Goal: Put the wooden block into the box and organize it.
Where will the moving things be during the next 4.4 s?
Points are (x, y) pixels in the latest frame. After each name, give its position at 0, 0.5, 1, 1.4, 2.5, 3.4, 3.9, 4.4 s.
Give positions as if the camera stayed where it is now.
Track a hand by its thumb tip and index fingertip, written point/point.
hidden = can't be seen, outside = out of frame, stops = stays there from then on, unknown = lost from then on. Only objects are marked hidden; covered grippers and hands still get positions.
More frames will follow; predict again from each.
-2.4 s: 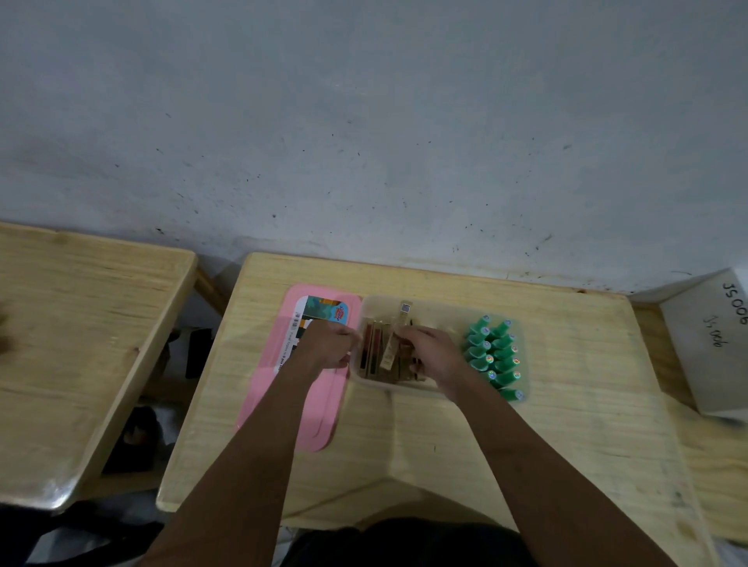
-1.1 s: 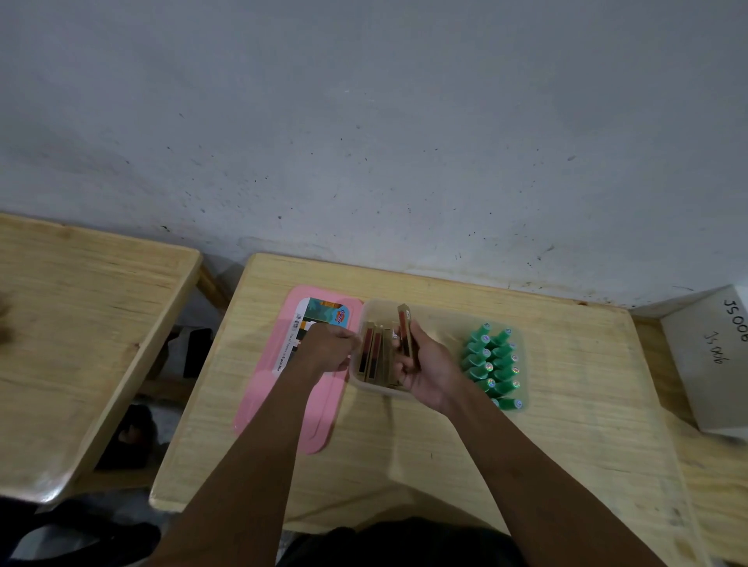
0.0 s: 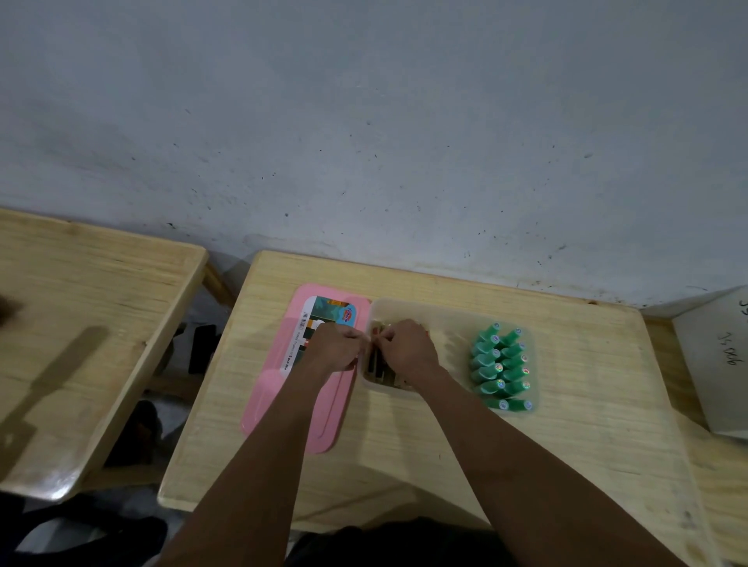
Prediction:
slim wooden block with red and black stripe: hidden hidden (394, 357) (394, 357) (403, 357) (435, 357) (397, 351) (384, 354)
right hand: (381, 336)/(379, 350) (401, 352)/(413, 341) (409, 350)/(417, 336) (418, 345)/(420, 329) (399, 336)/(412, 320) (427, 316)/(418, 331) (390, 310)/(391, 319) (386, 337)/(385, 348)

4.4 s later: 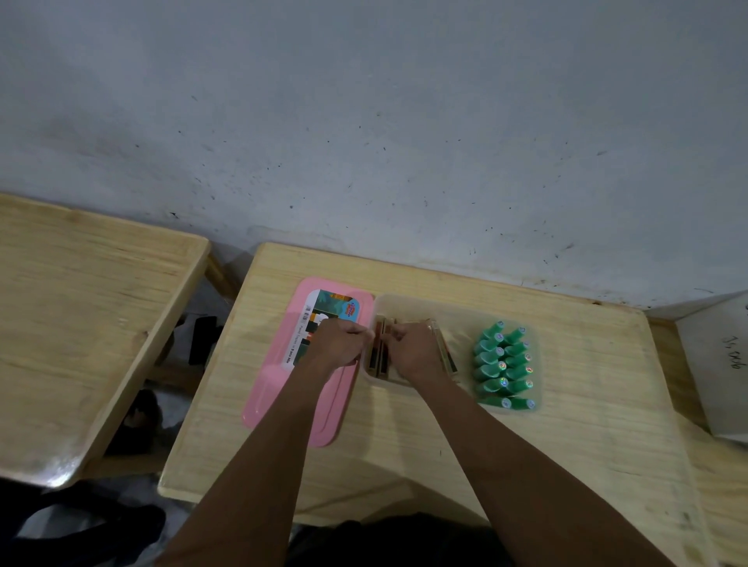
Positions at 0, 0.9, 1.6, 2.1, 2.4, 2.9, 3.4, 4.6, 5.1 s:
slim wooden block with red and black stripe: (418, 355) (418, 355) (418, 344) (418, 336) (418, 336) (416, 341) (402, 351) stops
right hand: (389, 332)/(387, 343) (397, 359)/(393, 356) (419, 347)/(417, 366) (396, 354)/(391, 355) (414, 347)/(404, 352) (424, 355)/(427, 344) (409, 356)/(405, 366) (421, 351)/(418, 362) (432, 343)/(424, 349)

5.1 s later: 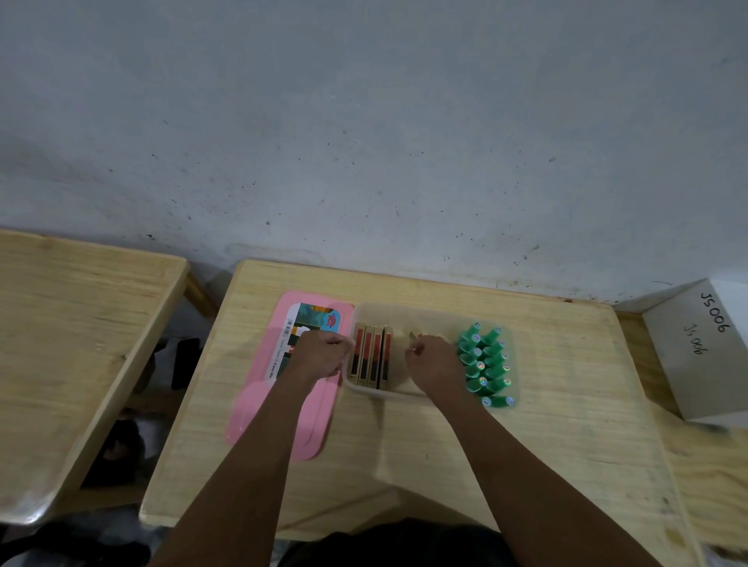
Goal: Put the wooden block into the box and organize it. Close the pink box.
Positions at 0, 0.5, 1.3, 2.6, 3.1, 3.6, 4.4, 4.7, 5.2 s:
pink lid with picture label: (292, 374) (292, 374) (292, 374) (306, 376) (300, 296) (396, 319) (442, 353) (436, 361) (435, 356)
slim wooden block with red and black stripe: (414, 346) (401, 356) (396, 363) (403, 403) (403, 403) (403, 403) hidden hidden hidden
left hand: (350, 342)/(350, 345) (349, 341)/(349, 345) (350, 342)/(352, 345) (276, 368)/(255, 371) (271, 283)/(264, 281) (336, 297)/(329, 284) (354, 341)/(350, 348) (348, 347)/(347, 357) (361, 339)/(351, 309)
right hand: (413, 348)/(406, 354) (397, 353)/(402, 367) (402, 359)/(390, 346) (387, 394)/(389, 398) (387, 327)/(386, 330) (463, 321)/(462, 316) (499, 307)/(514, 298) (486, 326)/(491, 323) (480, 326)/(484, 308)

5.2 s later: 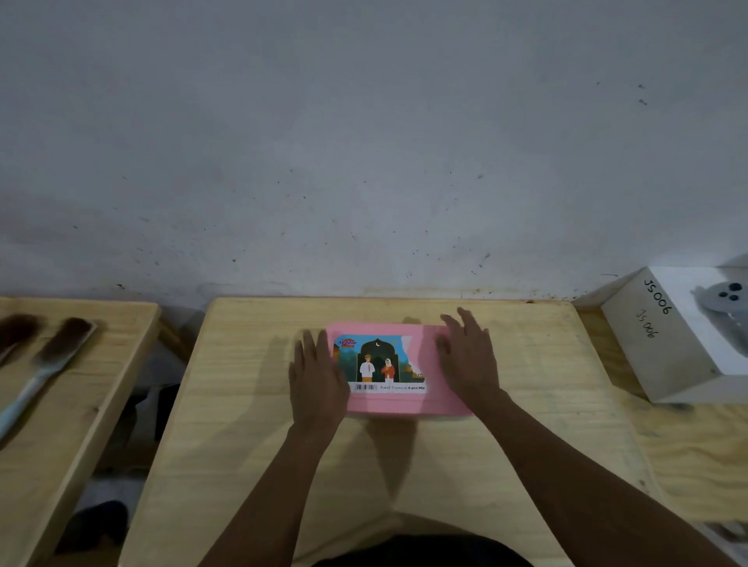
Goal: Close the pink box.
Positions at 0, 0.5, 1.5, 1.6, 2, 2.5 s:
pink lid with picture label: (403, 368) (400, 368) (401, 368) (401, 368) (402, 368) (408, 312)
clear plastic box: hidden hidden hidden hidden (405, 379) (411, 318)
left hand: (331, 361)/(320, 333) (367, 358)/(360, 327) (350, 354)/(335, 335) (348, 353)/(335, 336) (322, 356)/(331, 365) (338, 304)/(346, 314)
right hand: (444, 335)/(447, 317) (419, 347)/(427, 325) (442, 353)/(456, 335) (441, 352)/(455, 335) (468, 361)/(465, 341) (470, 307)/(465, 289)

